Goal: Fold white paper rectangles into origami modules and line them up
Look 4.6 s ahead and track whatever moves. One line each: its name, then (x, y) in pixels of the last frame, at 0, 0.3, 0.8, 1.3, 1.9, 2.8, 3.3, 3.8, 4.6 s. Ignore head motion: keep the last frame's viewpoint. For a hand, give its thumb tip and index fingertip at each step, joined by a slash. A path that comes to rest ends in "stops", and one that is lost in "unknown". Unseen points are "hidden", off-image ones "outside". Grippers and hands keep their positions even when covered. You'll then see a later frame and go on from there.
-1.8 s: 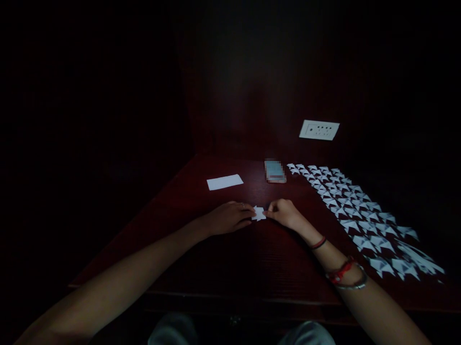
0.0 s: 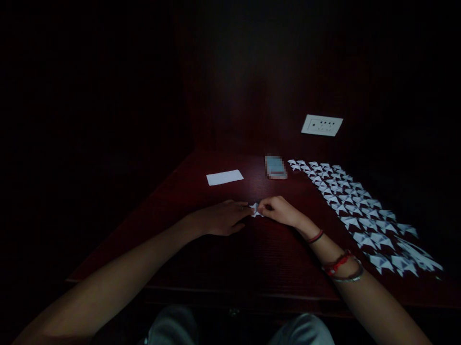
left hand: (245, 226)/(258, 213) (244, 225)/(260, 217) (245, 222)/(259, 216) (242, 221)/(258, 216) (243, 218)/(258, 216) (245, 219)/(261, 216) (246, 216)/(263, 213) (248, 217)/(264, 214) (249, 222)/(266, 217)
right hand: (262, 211)/(260, 215) (262, 211)/(260, 215) (262, 211)/(260, 214) (272, 218)/(262, 222) (275, 220)/(262, 221) (270, 218)/(262, 216) (270, 216)/(264, 218) (266, 211)/(264, 214) (264, 209)/(263, 211)

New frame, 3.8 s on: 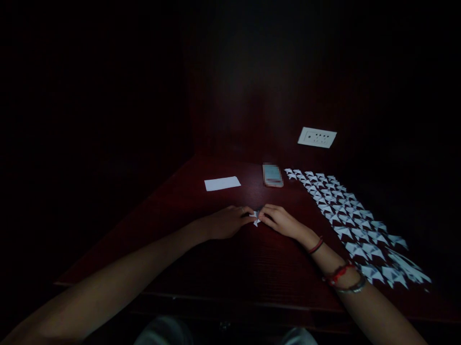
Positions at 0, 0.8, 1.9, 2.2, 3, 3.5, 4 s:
right hand: (261, 218)/(259, 221) (260, 216)/(259, 219) (266, 222)/(256, 223) (268, 227)/(255, 223) (265, 220)/(254, 221) (265, 212)/(257, 205) (263, 217)/(258, 206)

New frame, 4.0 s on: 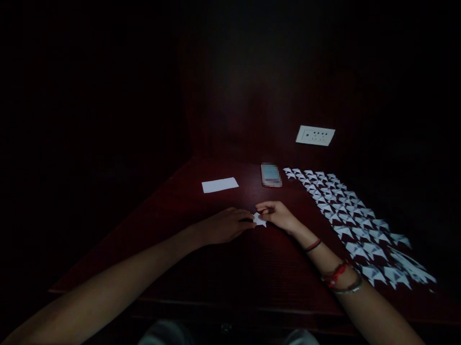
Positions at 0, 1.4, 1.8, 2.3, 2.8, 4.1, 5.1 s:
right hand: (261, 218)/(255, 207) (265, 221)/(258, 224) (268, 222)/(260, 225) (274, 222)/(264, 220) (270, 223)/(258, 224) (266, 223)/(258, 224) (264, 224)/(257, 226)

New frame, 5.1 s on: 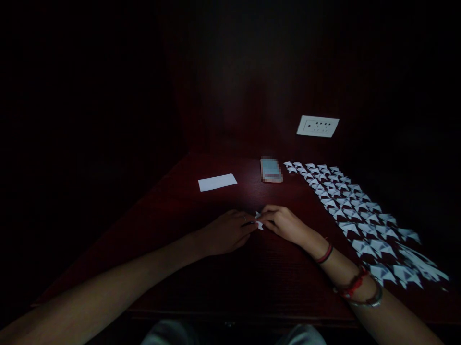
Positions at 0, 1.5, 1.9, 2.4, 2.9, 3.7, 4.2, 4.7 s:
white origami module: (259, 221) (259, 222) (258, 223) (258, 222) (256, 221) (267, 214) (295, 188) (297, 173)
left hand: (251, 236)/(261, 228) (248, 233)/(259, 229) (249, 236)/(257, 230) (239, 211)/(248, 211) (233, 208)/(241, 208) (235, 207)/(243, 208) (262, 201)/(271, 195) (279, 178)/(284, 170)
right hand: (264, 223)/(257, 226) (272, 221)/(258, 221) (267, 226)/(255, 227) (262, 231)/(261, 201) (265, 214)/(251, 199) (271, 224)/(266, 192) (301, 193)/(291, 171) (303, 177)/(298, 168)

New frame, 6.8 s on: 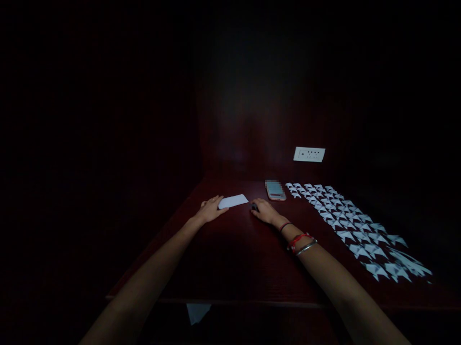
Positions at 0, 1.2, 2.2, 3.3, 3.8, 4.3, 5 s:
white paper rectangle: (232, 201) (231, 202) (231, 202) (231, 199) (232, 193) (271, 231) (277, 228)
left hand: (227, 208)/(223, 198) (227, 208)/(228, 202) (225, 205)/(227, 202) (222, 200)/(223, 191) (223, 195)/(224, 188) (252, 223)/(259, 215) (268, 230)/(274, 221)
right hand: (253, 211)/(251, 205) (242, 205)/(238, 202) (242, 205)/(239, 202) (240, 198)/(239, 199) (242, 190)/(242, 192) (275, 220)/(271, 217) (279, 224)/(280, 215)

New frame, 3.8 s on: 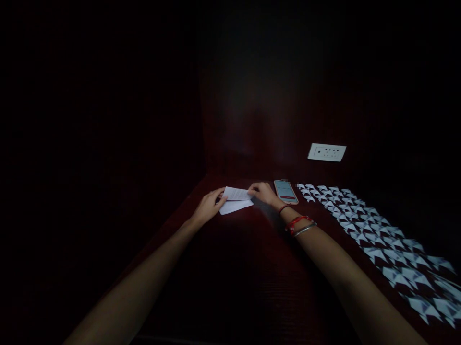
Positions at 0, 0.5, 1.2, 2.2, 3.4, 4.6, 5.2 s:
white paper rectangle: (238, 195) (285, 243) (293, 240) (300, 252) (301, 249) (296, 257) (297, 253)
left hand: (227, 197)/(228, 189) (262, 235)/(271, 225) (281, 244)/(289, 233) (284, 252)/(292, 242) (284, 252)/(290, 241) (280, 246)/(283, 238) (283, 254)/(280, 225)
right hand: (250, 192)/(249, 193) (290, 230)/(284, 226) (293, 235)/(293, 223) (292, 234)/(291, 228) (293, 231)/(292, 220) (295, 247)/(285, 245) (294, 244)/(284, 240)

